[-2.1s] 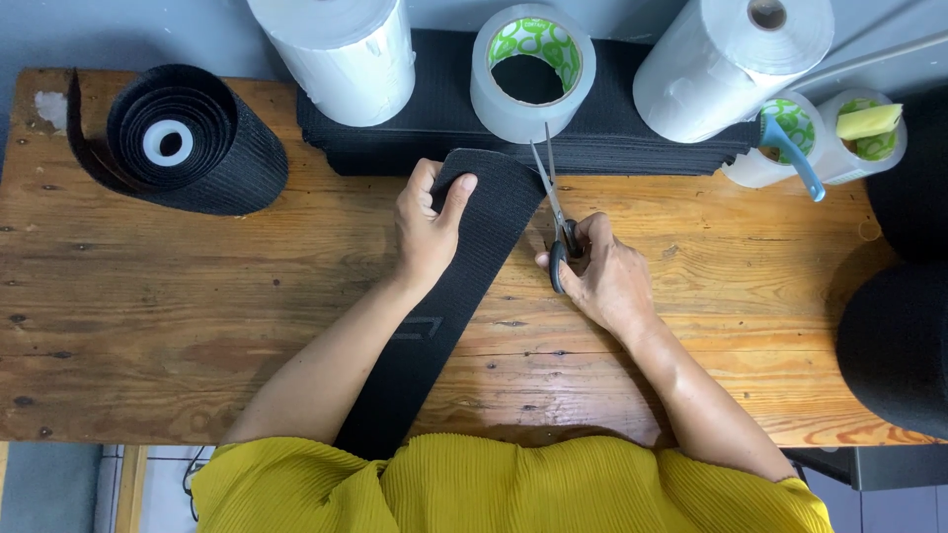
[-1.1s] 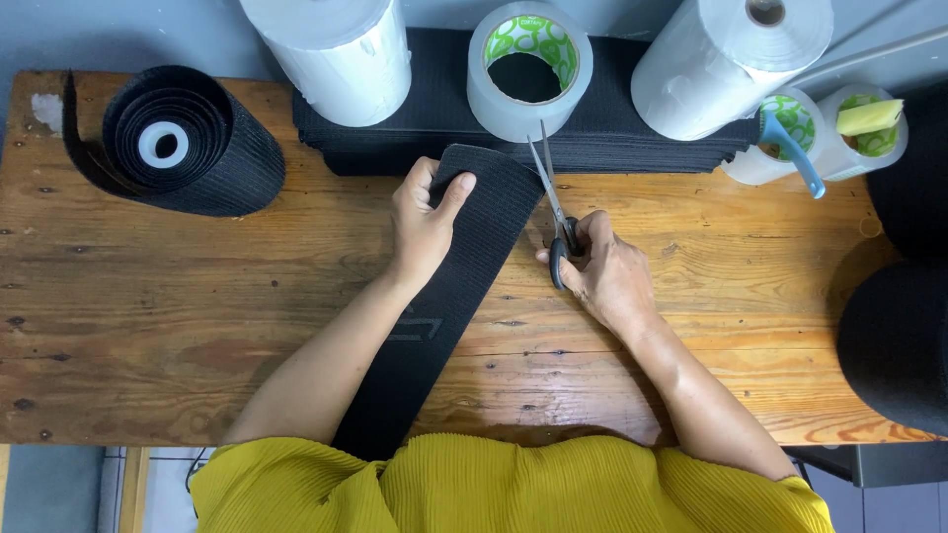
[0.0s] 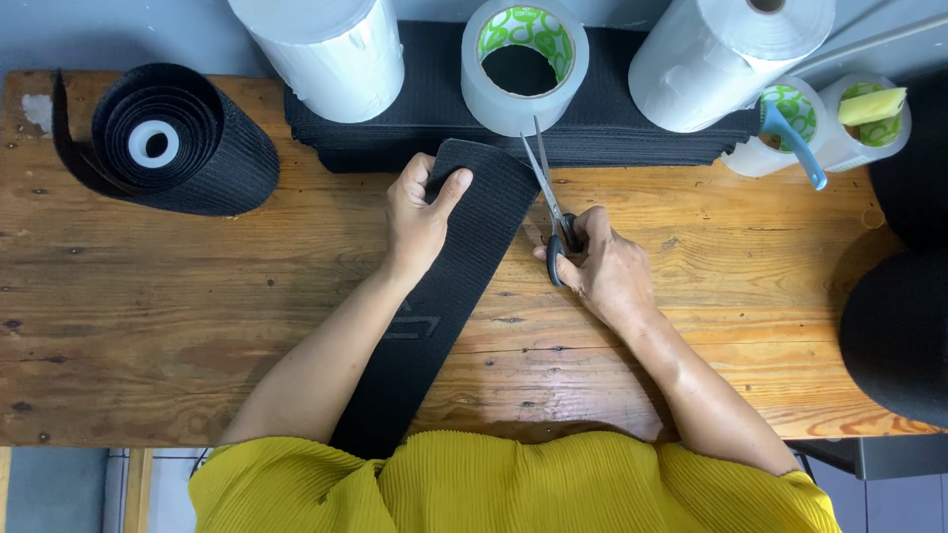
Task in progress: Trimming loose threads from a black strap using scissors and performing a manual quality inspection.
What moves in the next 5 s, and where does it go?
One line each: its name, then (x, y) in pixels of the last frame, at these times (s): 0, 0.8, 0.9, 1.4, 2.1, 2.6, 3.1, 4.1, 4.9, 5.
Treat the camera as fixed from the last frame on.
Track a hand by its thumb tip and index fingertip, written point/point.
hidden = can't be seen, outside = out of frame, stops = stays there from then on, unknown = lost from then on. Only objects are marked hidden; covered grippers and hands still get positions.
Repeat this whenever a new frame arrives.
black-handled scissors: (555, 213) (558, 215) (559, 216) (585, 206) (559, 220) (554, 217) stops
right hand: (546, 252)/(577, 239) (543, 256)/(575, 242) (545, 255)/(576, 243) (567, 245)/(596, 228) (549, 258)/(582, 241) (546, 256)/(577, 241) (546, 253)/(575, 239) (544, 250)/(572, 238) (539, 254)/(571, 241) (537, 254)/(570, 241)

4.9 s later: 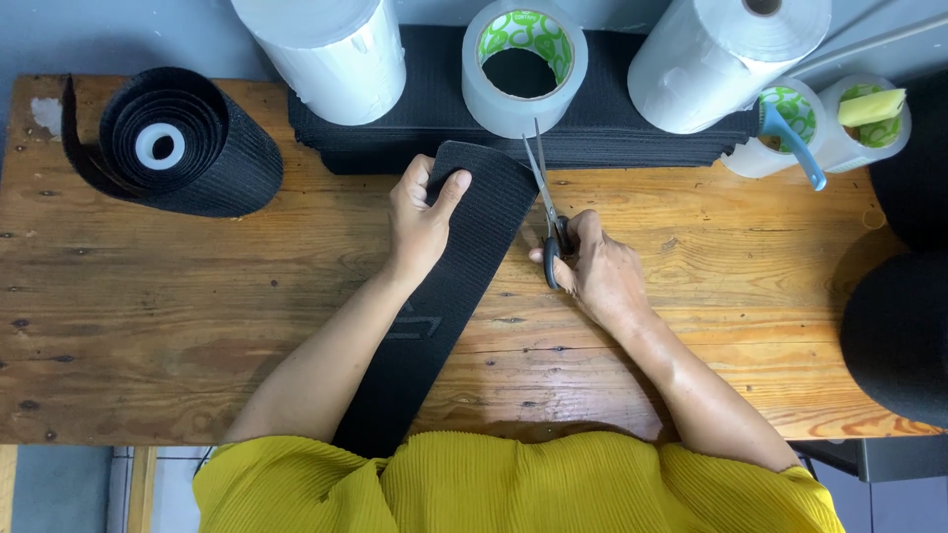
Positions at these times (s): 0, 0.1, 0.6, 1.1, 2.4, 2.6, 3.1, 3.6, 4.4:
black-handled scissors: (551, 216) (551, 217) (551, 215) (549, 217) (580, 199) (611, 187) (605, 221) (595, 232) (627, 227)
right hand: (540, 255)/(572, 242) (538, 255)/(570, 242) (539, 253)/(570, 241) (538, 254)/(569, 243) (570, 233)/(589, 209) (612, 222)/(630, 203) (632, 249)/(646, 214) (619, 239)/(626, 221) (476, 159)/(489, 146)

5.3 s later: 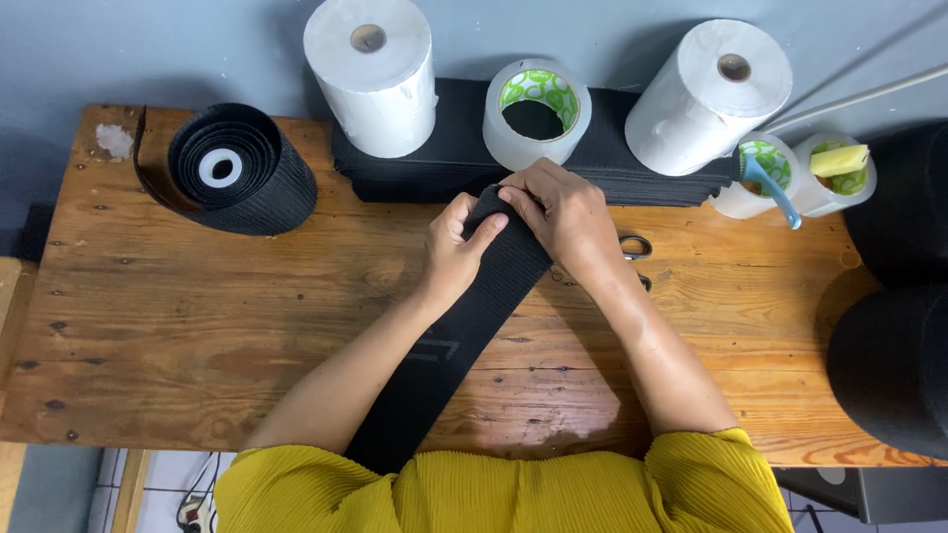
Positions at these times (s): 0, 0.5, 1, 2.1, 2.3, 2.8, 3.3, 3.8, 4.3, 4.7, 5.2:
black ribbed strap with logo: (434, 351) (433, 351) (434, 351) (432, 350) (430, 350) (432, 348) (433, 347) (434, 347) (430, 347) (413, 342) (412, 352)
left hand: (503, 214)/(491, 225) (502, 214)/(490, 225) (491, 208)/(488, 224) (493, 208)/(491, 222) (489, 203)/(499, 208) (489, 205)/(500, 208) (491, 207)/(498, 211) (489, 207)/(496, 213) (490, 206)/(499, 204) (471, 218)/(476, 218) (479, 214)/(481, 209)

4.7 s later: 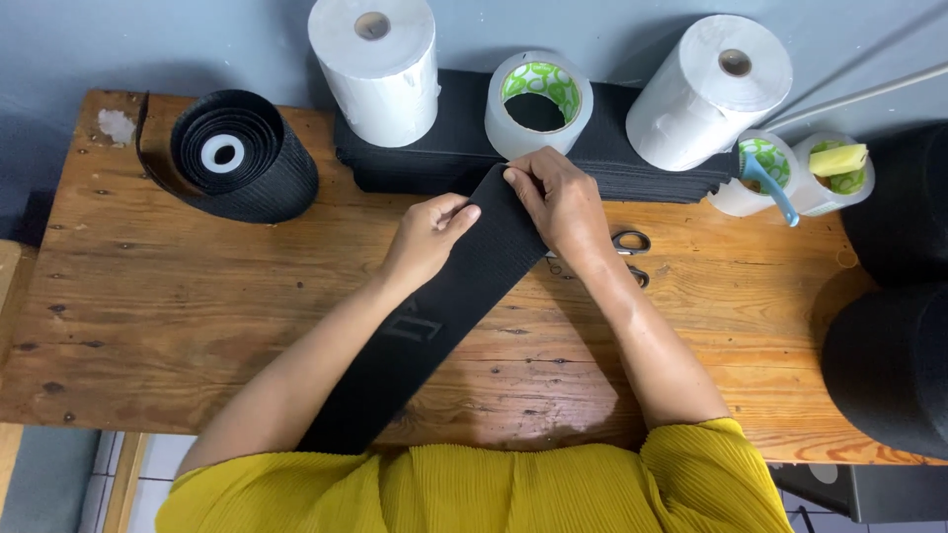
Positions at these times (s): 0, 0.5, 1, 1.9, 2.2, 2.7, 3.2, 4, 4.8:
right hand: (508, 170)/(508, 176) (497, 181)/(496, 185) (531, 180)/(515, 187) (530, 216)/(529, 226) (534, 217)/(542, 232) (531, 214)/(544, 232) (531, 213)/(545, 232) (533, 213)/(537, 231) (545, 244)/(538, 246)

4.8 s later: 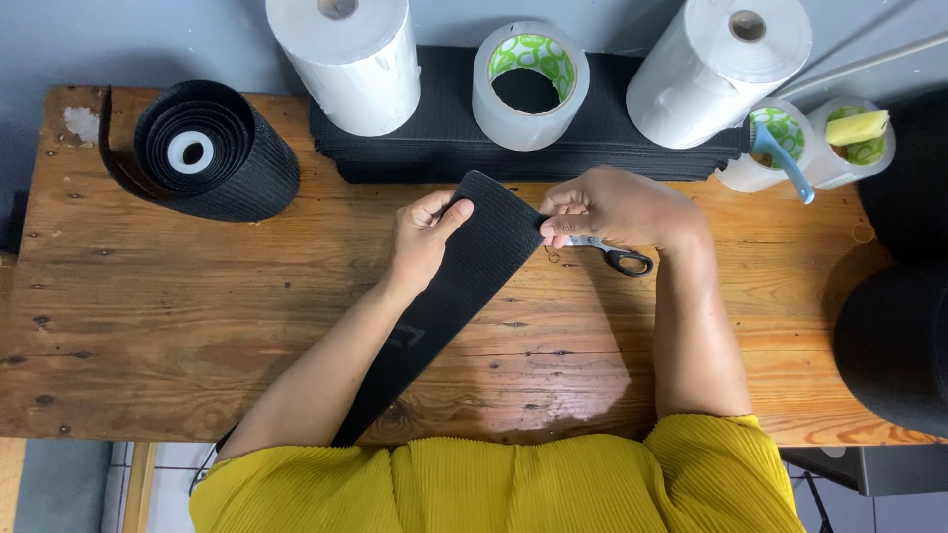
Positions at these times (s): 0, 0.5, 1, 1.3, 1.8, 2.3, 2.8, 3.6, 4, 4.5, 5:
right hand: (536, 233)/(529, 235) (543, 234)/(538, 241) (547, 236)/(544, 237) (541, 243)/(540, 237) (540, 238)/(533, 231) (535, 216)/(532, 205) (533, 210)/(530, 210) (533, 210)/(536, 217) (531, 210)/(539, 223) stops

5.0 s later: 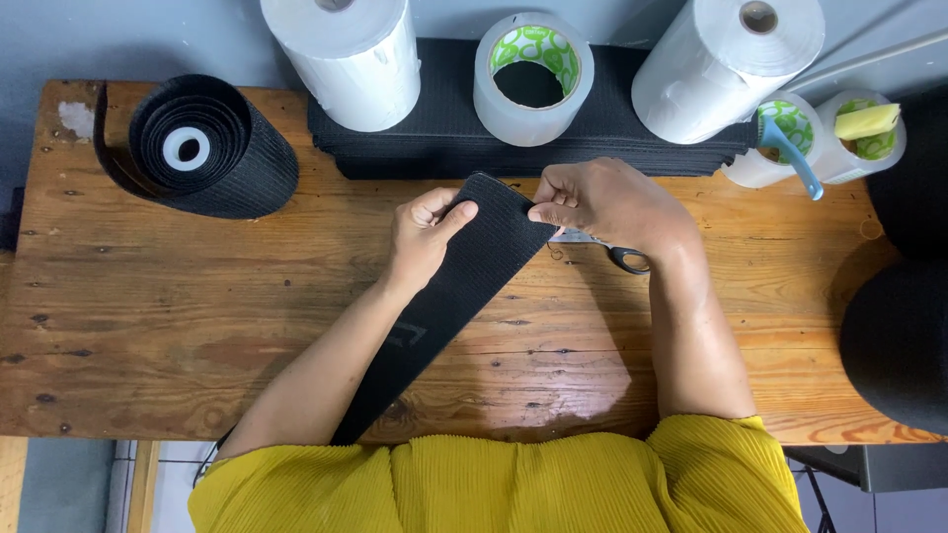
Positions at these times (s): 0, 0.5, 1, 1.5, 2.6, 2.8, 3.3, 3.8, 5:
left hand: (472, 206)/(475, 201) (474, 206)/(475, 204) (473, 205)/(476, 205) (475, 205)/(476, 207) (479, 197)/(482, 199) (486, 189)/(489, 191) (482, 194)/(484, 194) (481, 198)/(486, 195) (473, 198)/(478, 195)
right hand: (535, 214)/(548, 219) (536, 209)/(547, 220) (536, 209)/(550, 221) (537, 210)/(552, 225) (539, 215)/(555, 226) (544, 208)/(560, 220) (542, 211)/(555, 225) (541, 208)/(547, 221) (543, 230)/(554, 238)

